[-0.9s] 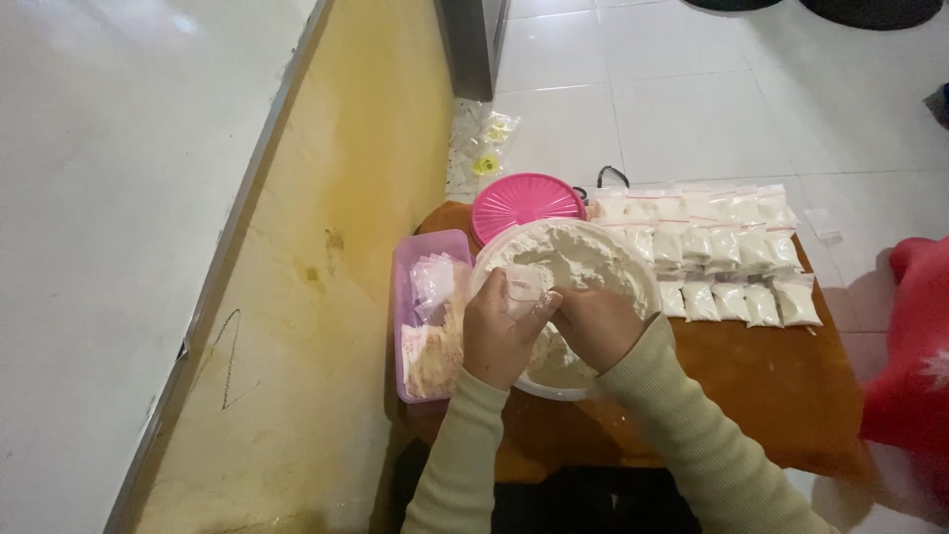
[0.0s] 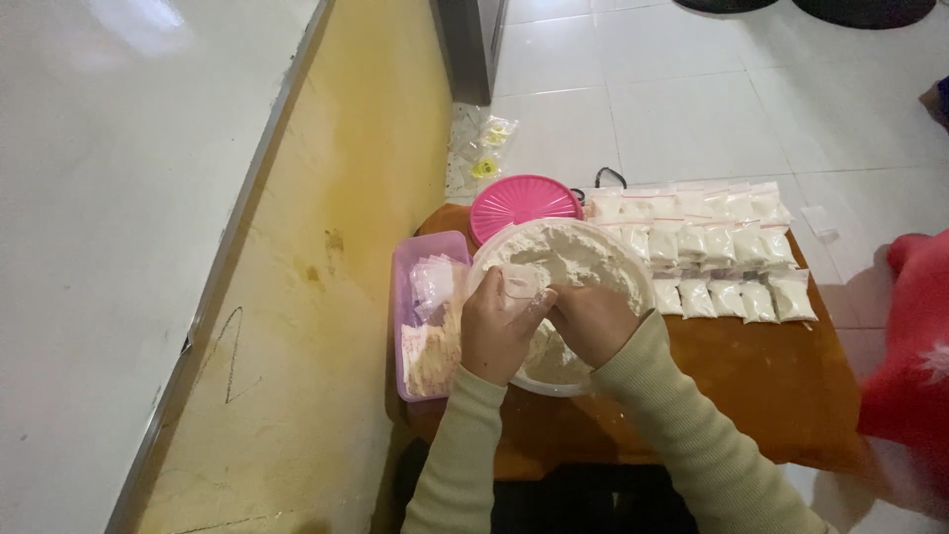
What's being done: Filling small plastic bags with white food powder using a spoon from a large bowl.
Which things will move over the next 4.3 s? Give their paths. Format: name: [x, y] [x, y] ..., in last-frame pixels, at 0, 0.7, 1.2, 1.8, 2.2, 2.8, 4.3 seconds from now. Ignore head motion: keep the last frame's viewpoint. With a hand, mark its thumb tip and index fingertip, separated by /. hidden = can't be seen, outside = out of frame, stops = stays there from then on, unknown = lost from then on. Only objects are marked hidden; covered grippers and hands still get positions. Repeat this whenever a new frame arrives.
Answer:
small clear plastic zip bag: [519, 288] [518, 287] [516, 284] [525, 283] [538, 294] [521, 284] [499, 273]
long metal spoon: hidden hidden [557, 294] [620, 266] [641, 259] [608, 270] [545, 282]
left hand: [552, 292]/[515, 303] [555, 294]/[515, 303] [552, 289]/[511, 302] [557, 295]/[520, 296] [568, 308]/[527, 303] [548, 287]/[523, 287] [531, 276]/[510, 274]
right hand: [553, 304]/[555, 313] [555, 304]/[556, 310] [562, 294]/[558, 295] [667, 252]/[667, 240] [698, 240]/[704, 224] [661, 275]/[671, 290] [557, 279]/[551, 279]

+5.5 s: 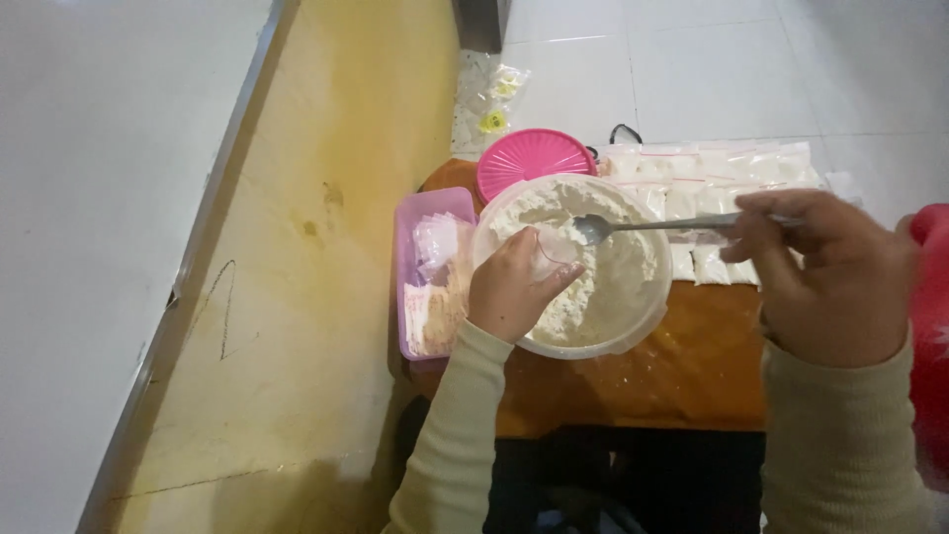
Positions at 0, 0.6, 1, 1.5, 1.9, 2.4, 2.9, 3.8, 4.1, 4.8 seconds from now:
small clear plastic zip bag: [552, 252] [537, 241] [515, 234] [513, 231] [513, 232] [542, 246] [555, 256] [517, 231] [506, 233] [502, 232]
long metal spoon: [679, 224] [664, 217] [573, 256] [557, 249] [563, 247] [670, 222] [664, 237] [606, 243] [559, 245] [559, 241]
left hand: [577, 268]/[539, 260] [555, 246]/[538, 244] [546, 237]/[530, 235] [556, 236]/[521, 237] [552, 238]/[525, 240] [570, 261]/[535, 247] [586, 275]/[543, 265] [539, 234]/[529, 236] [548, 235]/[521, 236] [551, 228]/[521, 235]
right hand: [745, 222]/[752, 206] [746, 222]/[759, 222] [592, 242]/[586, 239] [570, 245]/[569, 247] [577, 238]/[577, 241] [726, 213]/[729, 201] [721, 226]/[728, 213] [633, 252]/[629, 232] [570, 237]/[567, 234] [575, 236]/[576, 234]

